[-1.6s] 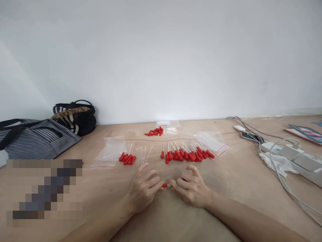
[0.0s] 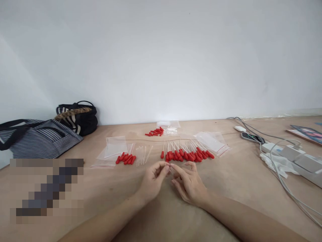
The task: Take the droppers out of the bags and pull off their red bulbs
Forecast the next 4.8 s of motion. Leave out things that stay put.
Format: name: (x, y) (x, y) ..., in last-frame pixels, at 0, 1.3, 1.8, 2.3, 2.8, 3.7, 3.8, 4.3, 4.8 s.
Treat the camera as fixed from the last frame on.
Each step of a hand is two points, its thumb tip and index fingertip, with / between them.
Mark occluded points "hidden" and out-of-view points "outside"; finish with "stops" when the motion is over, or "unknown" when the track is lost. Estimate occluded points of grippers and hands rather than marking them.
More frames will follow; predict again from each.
red rubber bulb: (163, 155) hidden (159, 180) (165, 181) (165, 184) (115, 153) (114, 155) hidden hidden
clear dropper tube: (164, 146) (165, 147) (166, 179) (168, 181) (170, 184) (169, 173) (169, 172) (168, 175) (169, 166)
left hand: (168, 164)/(171, 167) (161, 150)/(159, 154) (160, 181)/(159, 185) (165, 181)/(165, 182) (165, 183)/(163, 185) (116, 155)/(115, 151) (115, 157)/(113, 156) (151, 174)/(155, 169) (164, 159)/(163, 159)
right hand: (176, 179)/(172, 165) (177, 181)/(171, 168) (171, 182)/(168, 176) (172, 180)/(168, 178) (174, 183)/(172, 183) (179, 179)/(172, 172) (179, 179)/(172, 172) (177, 179)/(170, 175) (176, 176)/(171, 171)

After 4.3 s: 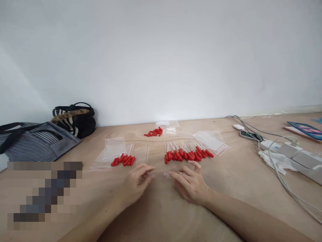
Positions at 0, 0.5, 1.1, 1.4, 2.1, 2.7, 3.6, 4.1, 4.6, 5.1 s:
clear dropper tube: (168, 175) (168, 167) (152, 157) hidden hidden hidden hidden hidden hidden hidden
red rubber bulb: (167, 159) (167, 159) (167, 159) (167, 159) (163, 172) (159, 186) (164, 182) (165, 183) (146, 165) (117, 167)
clear dropper tube: (165, 149) (165, 149) (165, 149) (165, 149) (167, 147) (169, 185) (170, 182) (170, 183) (171, 173) (169, 173)
left hand: (151, 174)/(155, 170) (164, 159)/(163, 160) (157, 143)/(156, 140) (157, 144)/(157, 144) (169, 154)/(167, 159) (155, 187)/(156, 190) (162, 180)/(162, 184) (161, 180)/(162, 185) (144, 167)/(147, 164) (117, 169)/(114, 171)
right hand: (177, 179)/(170, 175) (177, 176)/(172, 172) (176, 180)/(172, 172) (177, 180)/(171, 172) (175, 181)/(169, 173) (170, 185)/(168, 176) (171, 180)/(172, 182) (172, 181)/(173, 183) (179, 177)/(172, 172) (178, 178)/(170, 172)

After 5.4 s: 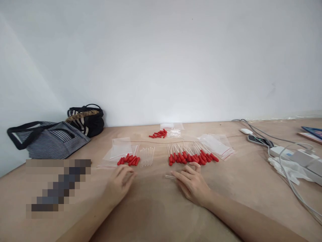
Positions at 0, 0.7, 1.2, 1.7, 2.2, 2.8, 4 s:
clear dropper tube: (171, 177) (157, 162) hidden hidden hidden hidden hidden
red rubber bulb: (171, 161) (171, 161) (171, 161) (166, 170) (161, 179) (169, 182) (117, 161)
clear dropper tube: (169, 151) (169, 151) (169, 151) (169, 151) (169, 173) (172, 182) (174, 175)
left hand: (134, 175)/(133, 175) (154, 147)/(153, 146) (158, 146)/(161, 145) (173, 157)/(168, 162) (161, 179)/(160, 182) (168, 182)/(170, 181) (118, 162)/(119, 159)

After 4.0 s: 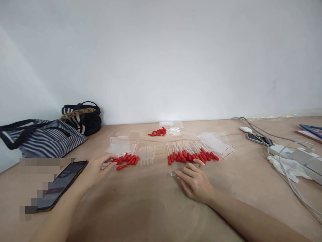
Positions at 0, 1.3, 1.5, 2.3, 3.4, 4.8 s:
clear dropper tube: (174, 175) (165, 165) (159, 158) hidden hidden hidden
red rubber bulb: (170, 161) (170, 161) (170, 161) (170, 158) (166, 183) (151, 165)
clear dropper tube: (168, 150) (168, 150) (168, 150) (169, 149) (173, 182) (176, 175)
left hand: (117, 161)/(117, 158) (161, 153)/(162, 149) (160, 145)/(161, 142) (171, 157)/(168, 163) (161, 184)/(161, 189) (148, 168)/(153, 163)
right hand: (180, 178)/(175, 175) (177, 180)/(173, 172) (178, 180)/(174, 171) (178, 180)/(173, 171) (174, 182)/(171, 177) (182, 179)/(177, 174)

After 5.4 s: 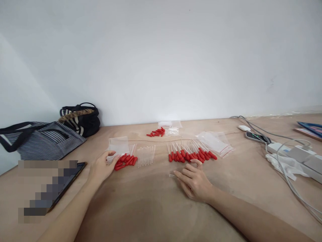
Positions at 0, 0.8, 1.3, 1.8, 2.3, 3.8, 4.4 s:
clear dropper tube: (173, 175) (164, 158) (155, 155) hidden hidden hidden hidden
red rubber bulb: (170, 158) (170, 158) (170, 158) (170, 158) (162, 159) (169, 184) (167, 185)
clear dropper tube: (169, 149) (169, 149) (169, 149) (169, 149) (164, 148) (174, 184) (173, 185)
red rubber bulb: hidden hidden (172, 156) (172, 156) (166, 157) (160, 155) (160, 155)
left hand: (119, 155)/(116, 154) (161, 146)/(159, 149) (161, 143)/(160, 140) (167, 147)/(164, 152) (165, 150)/(164, 160) (168, 183)/(168, 185) (162, 182)/(160, 189)
right hand: (180, 180)/(173, 174) (178, 179)/(174, 164) (179, 179)/(174, 165) (179, 180)/(173, 168) (180, 180)/(173, 168) (174, 181)/(177, 185) (177, 183)/(180, 187)

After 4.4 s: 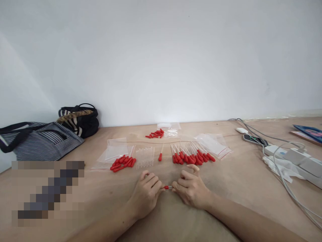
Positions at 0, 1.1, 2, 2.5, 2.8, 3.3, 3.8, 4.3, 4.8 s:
clear dropper tube: (172, 188) (170, 177) (156, 161) (155, 154) hidden hidden hidden hidden hidden
red rubber bulb: (160, 157) (160, 157) (160, 157) (160, 157) (160, 157) (157, 162) (165, 185) (165, 188) (131, 160)
clear dropper tube: (163, 149) (163, 149) (163, 149) (163, 149) (163, 149) (163, 155) (170, 185) (170, 188) (171, 175)
left hand: (160, 184)/(158, 191) (124, 160)/(124, 161) (153, 148)/(154, 145) (161, 143)/(160, 140) (163, 146)/(159, 147) (156, 162)/(155, 163) (166, 185)/(165, 186) (164, 186)/(162, 192) (130, 162)/(133, 159)
right hand: (175, 186)/(179, 189) (177, 180)/(171, 177) stops

